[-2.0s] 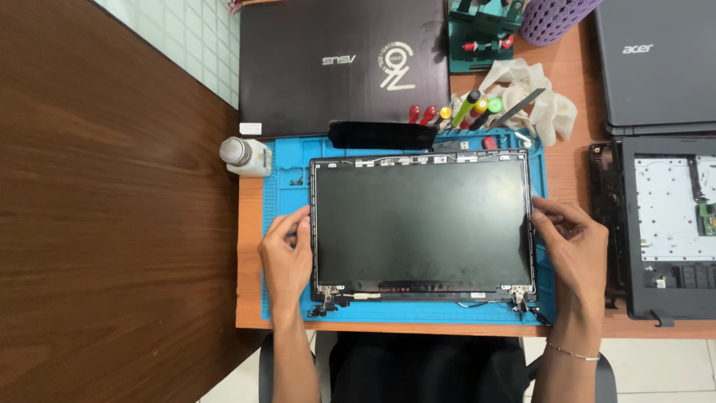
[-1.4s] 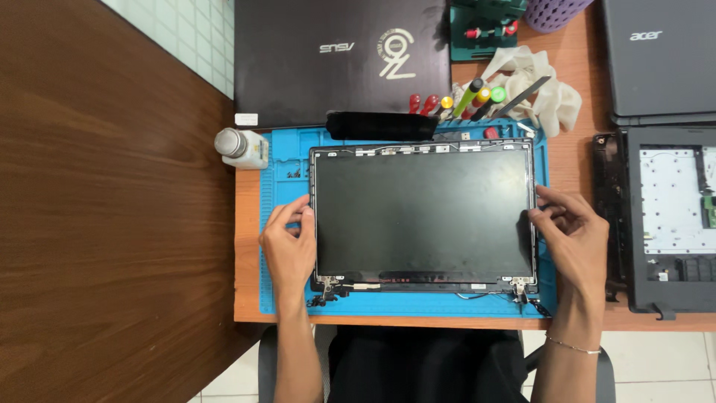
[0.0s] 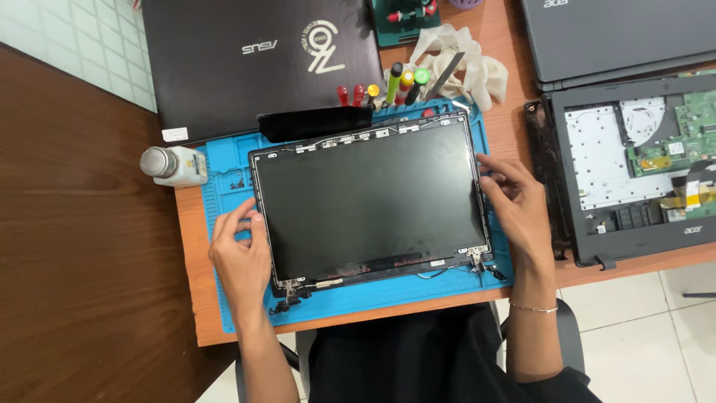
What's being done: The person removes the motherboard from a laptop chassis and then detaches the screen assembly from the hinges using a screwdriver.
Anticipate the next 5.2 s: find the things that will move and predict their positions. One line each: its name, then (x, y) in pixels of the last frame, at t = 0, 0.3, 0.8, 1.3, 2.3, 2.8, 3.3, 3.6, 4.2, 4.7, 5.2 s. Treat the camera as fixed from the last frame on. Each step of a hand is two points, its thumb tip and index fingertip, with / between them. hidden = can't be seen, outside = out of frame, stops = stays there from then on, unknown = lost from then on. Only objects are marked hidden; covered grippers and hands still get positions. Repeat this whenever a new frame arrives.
lime green screwdriver with black cap: (393, 85) (393, 85) (393, 85) (394, 74) (384, 80) (373, 86) (264, 136) (244, 136) stops
left hand: (258, 215)/(255, 200) (279, 206)/(280, 203) (353, 120)/(354, 81) (392, 77)/(400, 54) (395, 80)/(387, 52) (372, 80)/(361, 63) (247, 120)/(235, 106) (223, 122)/(218, 107) (218, 117)/(218, 106) stops
right hand: (480, 181)/(477, 156) (477, 178)/(478, 148) (426, 144)/(425, 114) (412, 139)/(415, 105) (416, 143)/(418, 109) (415, 148)/(414, 115) (395, 174)/(388, 138) (359, 186)/(350, 150) (293, 182)/(287, 146) (285, 177)/(280, 147) (284, 177)/(279, 146)

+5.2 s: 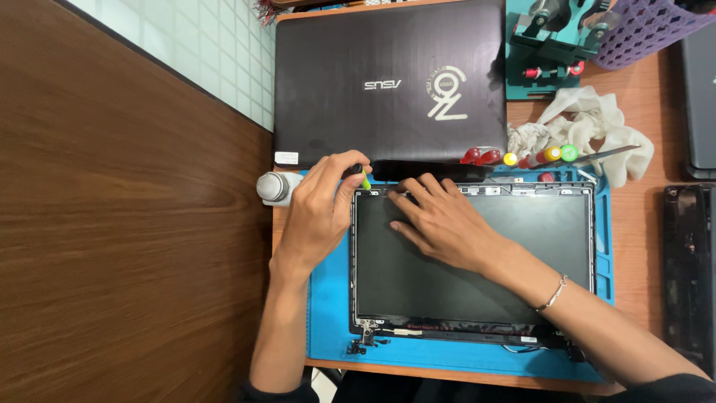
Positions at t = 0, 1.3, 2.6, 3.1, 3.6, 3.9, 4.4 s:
left hand: (360, 170)/(361, 161) (380, 166)/(361, 174) (381, 186)/(385, 170) (372, 185)/(372, 178) (383, 174)/(370, 172) (360, 184)/(349, 174) (361, 190)/(354, 171)
right hand: (392, 228)/(392, 194) (403, 230)/(384, 193) (418, 233)/(385, 191) (419, 236)/(385, 190) (418, 238)/(387, 190) (413, 234)/(387, 192) (409, 232)/(383, 192)

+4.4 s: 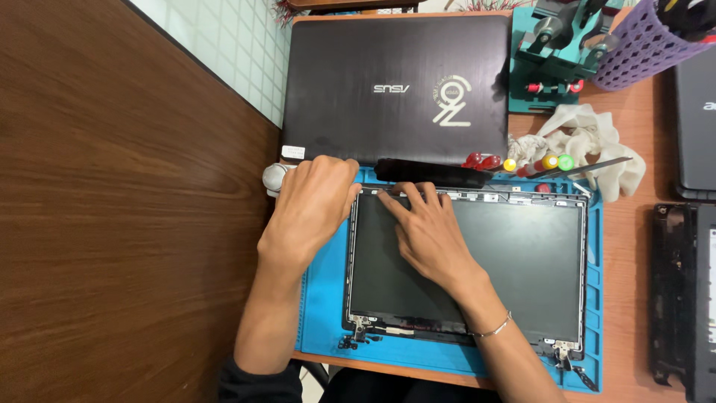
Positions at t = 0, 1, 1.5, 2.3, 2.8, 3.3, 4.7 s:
left hand: (361, 186)/(356, 167) (353, 180)/(348, 182) (359, 180)/(357, 177) (350, 175)/(354, 168) (348, 174)/(352, 169) (351, 171)/(353, 165) (351, 175)/(350, 171)

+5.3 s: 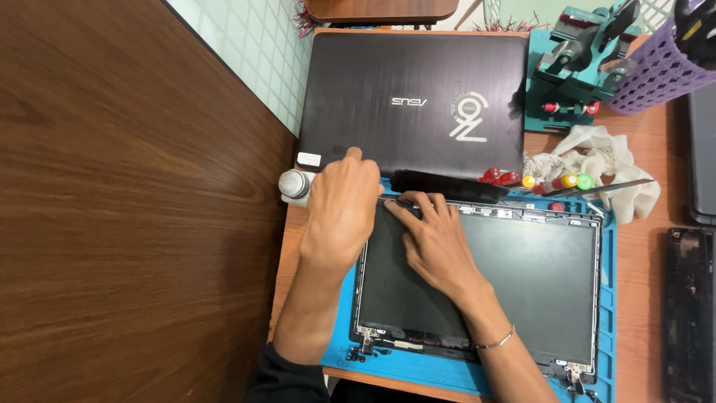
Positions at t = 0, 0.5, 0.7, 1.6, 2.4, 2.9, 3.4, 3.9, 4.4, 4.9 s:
lime green screwdriver with black cap: hidden hidden hidden (318, 231) (315, 233) (339, 244) (345, 308) hidden hidden hidden
left hand: (371, 184)/(365, 184) (356, 190)/(359, 189) (358, 182)/(354, 189) (310, 231)/(312, 224) (318, 234)/(311, 232) (341, 246)/(333, 246) (344, 310)/(336, 313) (350, 360)/(348, 359) (356, 366)/(359, 360) (355, 354)/(355, 361)
right hand: (410, 237)/(390, 202) (411, 236)/(390, 200) (412, 236)/(391, 201) (359, 249)/(342, 217) (372, 242)/(364, 206) (376, 256)/(381, 212) (380, 311)/(373, 266) (387, 349)/(387, 334) (396, 351)/(395, 350) (398, 354)/(396, 355)

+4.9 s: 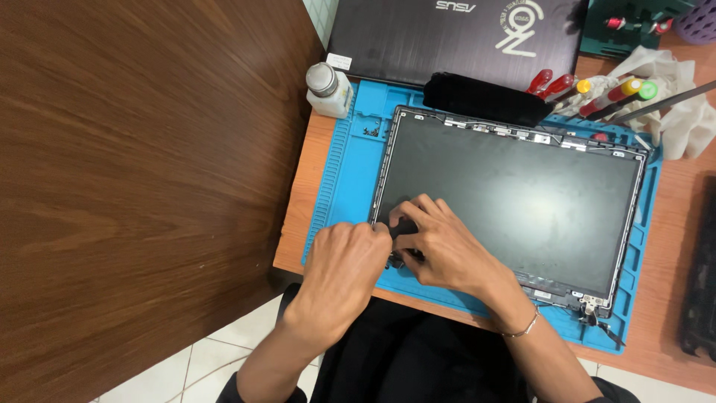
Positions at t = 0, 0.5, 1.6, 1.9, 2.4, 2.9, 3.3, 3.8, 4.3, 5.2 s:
lime green screwdriver with black cap: hidden hidden hidden hidden hidden hidden hidden hidden (358, 238) (332, 147)
left hand: (364, 249)/(363, 254) (362, 248)/(367, 241) (370, 245)/(361, 244) (365, 247)/(358, 246) (370, 248)/(357, 246) (357, 256)/(360, 243) (351, 256)/(356, 243) (348, 256)/(346, 254) (351, 244)/(343, 242) (328, 157)/(325, 146)
right hand: (405, 260)/(403, 261) (406, 259)/(406, 259) (405, 259)/(398, 254) (405, 260)/(400, 255) (405, 259)/(395, 253) (406, 259)/(399, 255) (403, 260)/(399, 256) (404, 257)/(398, 253) (399, 247)/(396, 235) (381, 157)/(374, 124)

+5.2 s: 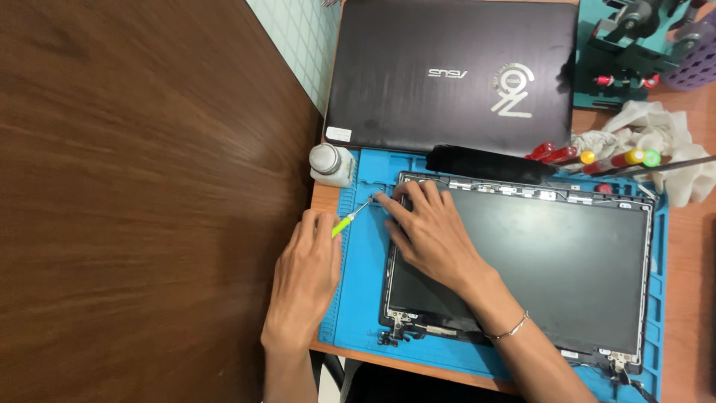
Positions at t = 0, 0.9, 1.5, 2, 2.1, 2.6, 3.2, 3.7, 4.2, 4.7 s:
lime green screwdriver with black cap: (340, 226) (338, 250) hidden hidden hidden hidden hidden hidden hidden hidden
left hand: (338, 237)/(333, 225) (335, 262)/(329, 256) (390, 336)/(377, 338) (392, 338)/(385, 339) (388, 341)/(386, 342) (393, 347)/(397, 345) (396, 340)/(398, 337) (400, 343)/(399, 340) (393, 340)/(393, 338) (392, 337)/(392, 346)
right hand: (390, 226)/(379, 194) (401, 231)/(373, 200) (428, 320)/(418, 316) (440, 329)/(425, 324) (437, 330)/(426, 323) (422, 345)/(428, 330) (421, 357)/(434, 349) (424, 348)/(421, 333) stops

